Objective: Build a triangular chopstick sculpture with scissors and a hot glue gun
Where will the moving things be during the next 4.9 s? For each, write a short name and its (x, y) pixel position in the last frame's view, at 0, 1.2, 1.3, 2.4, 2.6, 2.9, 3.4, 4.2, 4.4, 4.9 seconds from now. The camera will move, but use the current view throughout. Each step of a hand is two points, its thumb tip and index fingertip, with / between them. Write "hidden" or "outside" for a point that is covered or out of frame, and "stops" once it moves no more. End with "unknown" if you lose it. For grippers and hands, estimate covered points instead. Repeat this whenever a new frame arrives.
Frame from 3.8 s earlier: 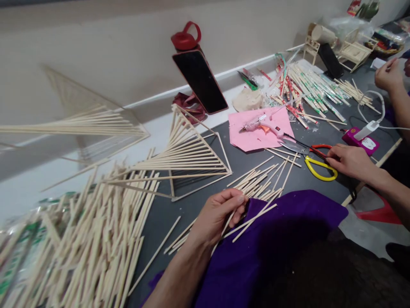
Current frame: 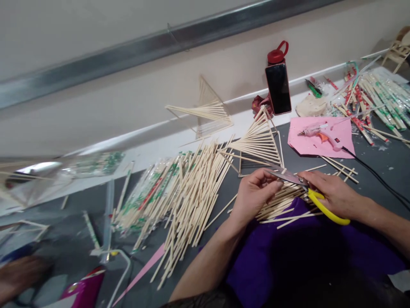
single wooden chopstick: (279, 178) (283, 179) (284, 179) (285, 181) (285, 180) (288, 184) stops
left hand: (284, 184)/(278, 181) (285, 184)/(284, 189) (287, 185)/(283, 187) (286, 186)/(287, 186) (283, 185)/(289, 188) (286, 186)/(292, 189) (290, 187)/(294, 192) (284, 188)/(293, 195) (284, 190)/(292, 199) (286, 187)/(293, 188)
right hand: (311, 194)/(296, 179) (304, 205)/(299, 178) stops

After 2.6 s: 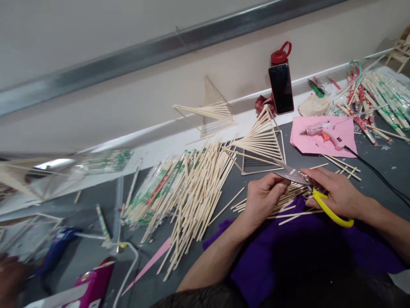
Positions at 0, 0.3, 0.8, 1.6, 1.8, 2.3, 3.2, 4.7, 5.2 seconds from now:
single wooden chopstick: (286, 178) (289, 182) (290, 182) (293, 182) (293, 182) (291, 182) (293, 181) (290, 182) (293, 190)
left hand: (284, 183)/(290, 185) (287, 184)/(294, 187) (291, 184)/(295, 189) (286, 186)/(294, 193) (285, 187)/(293, 196) (287, 184)/(294, 185) (291, 184)/(297, 185) (286, 186)/(291, 201) (294, 192)/(290, 213)
right hand: (305, 201)/(300, 173) (305, 204)/(300, 171) (307, 206)/(298, 175) (307, 203)/(299, 171) (308, 204)/(301, 174) (306, 203)/(300, 173) (308, 204)/(300, 174) (305, 205)/(298, 173) (309, 213)/(298, 179)

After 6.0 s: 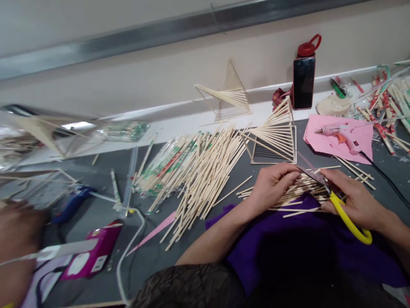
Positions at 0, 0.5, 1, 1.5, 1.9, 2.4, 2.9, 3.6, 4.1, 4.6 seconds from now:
left hand: (298, 176)/(303, 178) (300, 174)/(301, 182) (300, 179)/(277, 178) (305, 187)/(301, 181) (301, 183)/(305, 190) (297, 185)/(302, 188) (297, 182)/(306, 183) (299, 182)/(307, 185) (297, 182)/(306, 185) (296, 185)/(301, 196)

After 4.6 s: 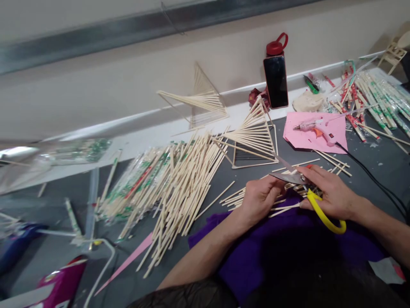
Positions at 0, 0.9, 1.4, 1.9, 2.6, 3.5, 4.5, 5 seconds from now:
scissors with yellow and red handles: (306, 187) (306, 186) (307, 188) (320, 168) (320, 176) (316, 179) stops
single wooden chopstick: (287, 180) (287, 179) (288, 180) (275, 175) (286, 179) (282, 166) (254, 174) (236, 151)
left hand: (277, 184)/(283, 194) (278, 184)/(286, 193) (281, 183)/(290, 188) (279, 175)/(281, 173) (291, 192)/(291, 164) (252, 161)/(253, 165) (232, 159)/(238, 166) (212, 149)/(212, 139)
right hand: (299, 203)/(294, 170) (299, 203)/(294, 169) (300, 204)/(295, 174) (315, 175)/(316, 155) (308, 191)/(295, 187) (317, 170)/(312, 171) (262, 176)/(264, 185) (259, 153)/(257, 156)

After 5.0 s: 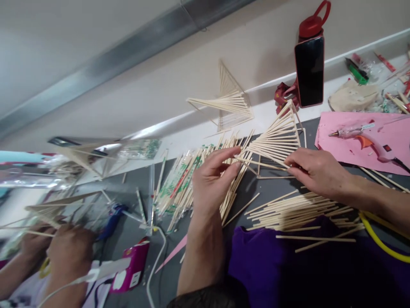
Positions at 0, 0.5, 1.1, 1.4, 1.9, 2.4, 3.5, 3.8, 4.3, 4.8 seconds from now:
left hand: (240, 163)/(239, 151) (245, 164)/(245, 149) (245, 162)/(246, 150) (245, 160)/(247, 150) (245, 160)/(248, 151) (247, 158)/(247, 149) (247, 160)/(245, 147) stops
right hand: (289, 169)/(286, 171) (279, 165)/(278, 169) (278, 165)/(274, 167) (278, 164)/(276, 168) (277, 162)/(275, 163) (279, 158)/(275, 163) (277, 156)/(272, 161) stops

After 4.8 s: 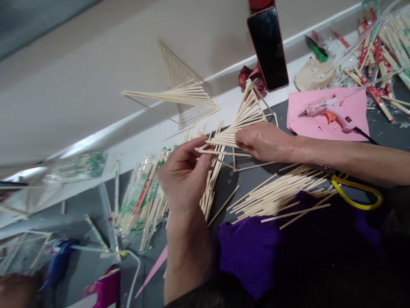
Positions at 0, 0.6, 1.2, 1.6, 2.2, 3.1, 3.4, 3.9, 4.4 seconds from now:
single wooden chopstick: (232, 154) (232, 154) (233, 154) (236, 155) (235, 155) (240, 154) (240, 152) (242, 155) (241, 160)
left hand: (212, 151)/(206, 138) (210, 152)/(206, 138) (212, 150)/(207, 141) (211, 152)/(209, 143) (210, 153)/(208, 142) (213, 151)/(209, 140) (213, 150)/(210, 139) (211, 152)/(207, 140) (209, 152)/(203, 146)
right hand: (248, 145)/(241, 149) (247, 145)/(242, 150) (245, 147)/(244, 152) (246, 149)/(246, 153) (245, 145)/(245, 150) (289, 158)/(289, 160) (292, 157)/(289, 155) (295, 160)/(292, 159) unknown

